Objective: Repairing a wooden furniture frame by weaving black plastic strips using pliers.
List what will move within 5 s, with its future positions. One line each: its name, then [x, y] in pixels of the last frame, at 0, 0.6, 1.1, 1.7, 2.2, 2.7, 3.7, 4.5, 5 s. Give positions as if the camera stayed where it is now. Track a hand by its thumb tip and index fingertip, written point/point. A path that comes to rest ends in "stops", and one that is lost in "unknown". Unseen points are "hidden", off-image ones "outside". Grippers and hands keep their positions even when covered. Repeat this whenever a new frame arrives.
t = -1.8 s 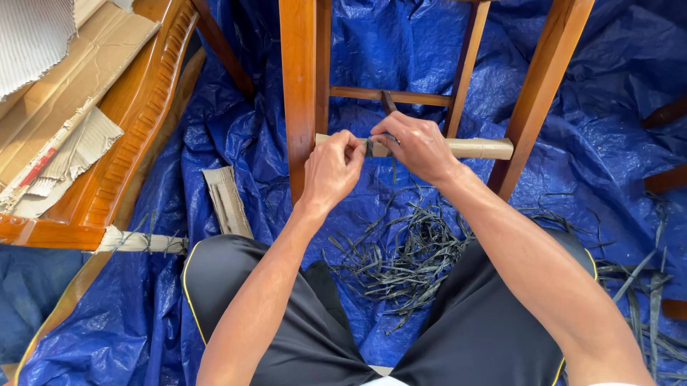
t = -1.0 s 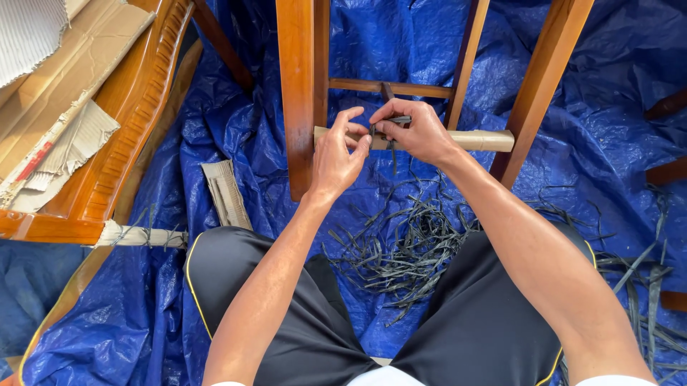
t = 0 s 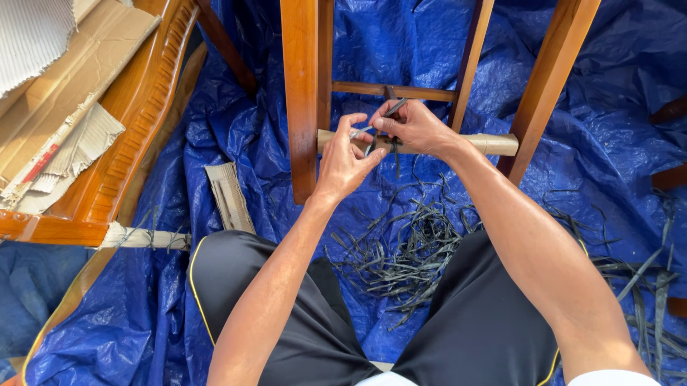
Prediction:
black plastic tie strip: [371, 132] [367, 130] [368, 131] [357, 119] [361, 123] [368, 127] [374, 141] [368, 135] [369, 136]
left hand: [383, 153]/[363, 117] [358, 117]/[349, 109] [372, 142]/[358, 134] [370, 129]/[365, 123] [370, 127]/[367, 130] [374, 120]/[366, 116] [361, 134]/[357, 115] [363, 132]/[355, 134] [367, 135]/[357, 135]

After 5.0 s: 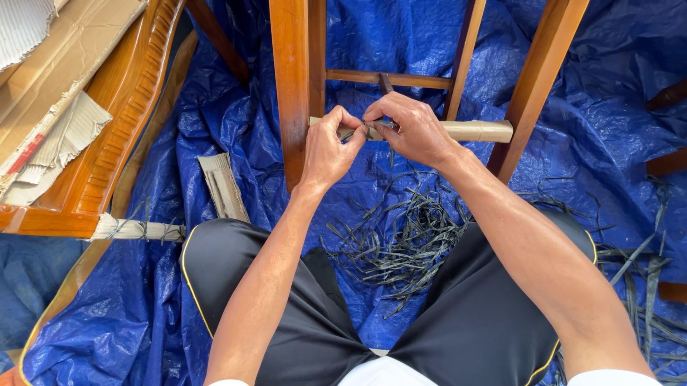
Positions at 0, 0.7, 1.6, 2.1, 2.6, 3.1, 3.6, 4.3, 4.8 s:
left hand: [366, 129]/[356, 129] [364, 153]/[354, 152] [358, 158]/[353, 158] [362, 142]/[356, 144] [363, 117]/[363, 111] [369, 125]/[365, 120] [366, 122]/[361, 118] [363, 121]/[359, 120] [365, 130]/[363, 122]
right hand: [378, 128]/[372, 116] [375, 98]/[382, 94] [366, 111]/[375, 109] [368, 140]/[370, 130] [368, 134]/[371, 126] [375, 128]/[378, 125] [374, 111]/[387, 111] [368, 126]/[373, 122] [375, 123]/[374, 124]

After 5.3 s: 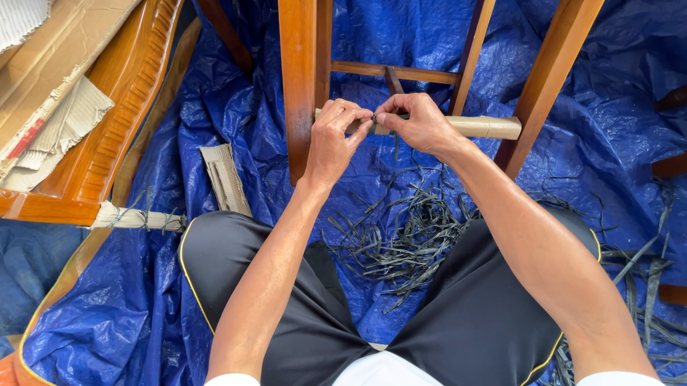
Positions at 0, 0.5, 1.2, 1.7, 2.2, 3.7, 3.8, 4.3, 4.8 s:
black plastic tie strip: [374, 122] [372, 118] [369, 118] [372, 118] [371, 121] [392, 122] stops
left hand: [371, 125]/[369, 116] [365, 121]/[363, 117] [367, 122]/[363, 116] [369, 125]/[367, 120] [358, 125]/[358, 120] [450, 204]/[446, 185] [455, 196]/[449, 182] [422, 190]/[424, 186] [419, 197]/[430, 194]
right hand: [379, 118]/[378, 121] [374, 122]/[376, 120] [376, 118]/[375, 117] [377, 123]/[380, 120] [384, 120]/[390, 116] [517, 172]/[526, 168] [510, 181]/[519, 176] [501, 183]/[508, 183] [453, 183]/[457, 174]

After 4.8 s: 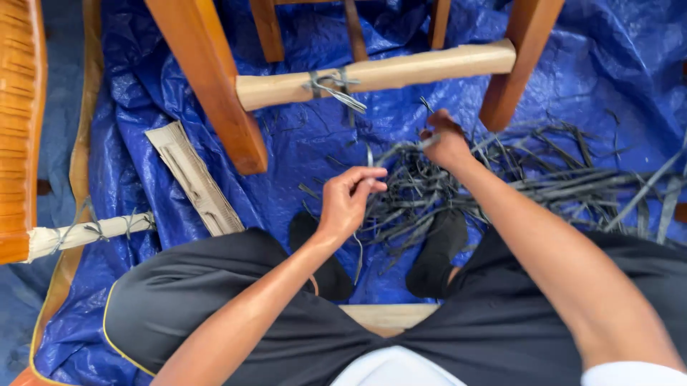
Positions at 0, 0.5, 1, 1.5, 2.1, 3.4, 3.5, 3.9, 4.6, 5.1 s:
small bunch of black plastic strips: [428, 139] [410, 142] [390, 136] [400, 106] [442, 78] [359, 162] [352, 162] [362, 161] [409, 123] [449, 97]
short gray-black plastic strip: [367, 172] [345, 168] [357, 150] [342, 156] [305, 148] [310, 151] [312, 149] [323, 156] hidden hidden
left hand: [369, 178]/[382, 173] [345, 177]/[358, 172] [358, 169]/[375, 164] [340, 177]/[360, 167] [328, 173]/[336, 155] [346, 171]/[342, 162] [351, 173]/[345, 164] [347, 179]/[350, 164] [373, 221]/[392, 215] [357, 188]/[370, 185]
right hand: [421, 137]/[426, 124] [412, 124]/[416, 130] [398, 142]/[382, 143] [403, 89]/[404, 112] [442, 81]/[438, 85] [363, 140]/[357, 143] [365, 145]/[355, 148] [367, 138]/[375, 151] [420, 96]/[409, 118] [481, 52]/[444, 82]

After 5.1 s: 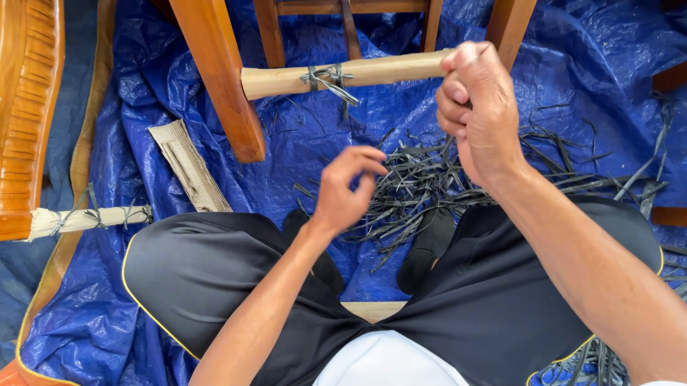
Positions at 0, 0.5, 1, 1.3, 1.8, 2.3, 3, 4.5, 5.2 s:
small bunch of black plastic strips: [456, 80] [463, 100] [453, 99] [434, 110] [396, 162] [401, 144] [390, 156] [474, 79] [474, 106]
long curled black plastic strip: hidden hidden [348, 151] [349, 150] [357, 147] [376, 156] [368, 158] hidden hidden
left hand: [368, 173]/[381, 170] [369, 199]/[372, 191] [349, 158]/[333, 143] [347, 151]/[352, 143] [350, 150]/[362, 145] [348, 161]/[339, 140] [356, 150]/[359, 147] [397, 192]/[398, 194] [360, 180]/[357, 171]
right hand: [484, 41]/[452, 68] [439, 76]/[441, 92] [426, 82]/[431, 96] [413, 96]/[418, 115] [374, 169]/[382, 161] [384, 146]/[388, 162] [375, 160]/[380, 176] [466, 66]/[456, 95] [457, 82]/[448, 109]

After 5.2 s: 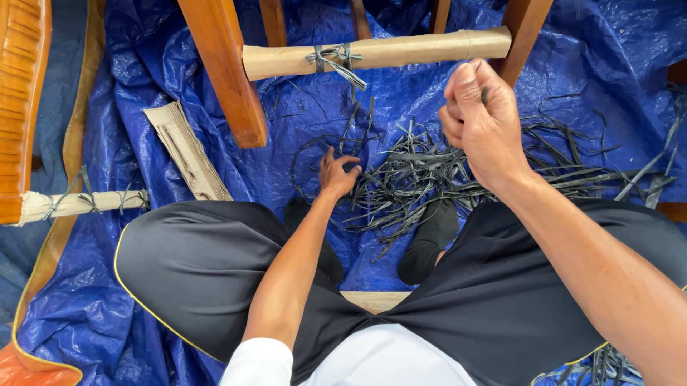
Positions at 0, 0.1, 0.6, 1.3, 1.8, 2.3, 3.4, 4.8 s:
small bunch of black plastic strips: [483, 94] [472, 95] [425, 109] [405, 135] [441, 107] [430, 105] [489, 59] [474, 74]
flat black plastic strip: hidden [355, 174] [361, 155] [392, 146] [400, 154] [412, 140] [417, 151] hidden
left hand: [360, 170]/[357, 160] [364, 175]/[356, 159] [357, 140]/[347, 129] [393, 168]/[392, 159] [396, 178]/[399, 171] [403, 184]/[402, 171] [392, 179]/[393, 179] [372, 173]/[356, 161]
right hand: [465, 68]/[455, 97] [451, 75]/[458, 99] [402, 109]/[399, 114] [380, 142]/[388, 130] [430, 91]/[422, 122] [424, 85]/[414, 118] [482, 43]/[458, 82] [457, 66]/[447, 100]

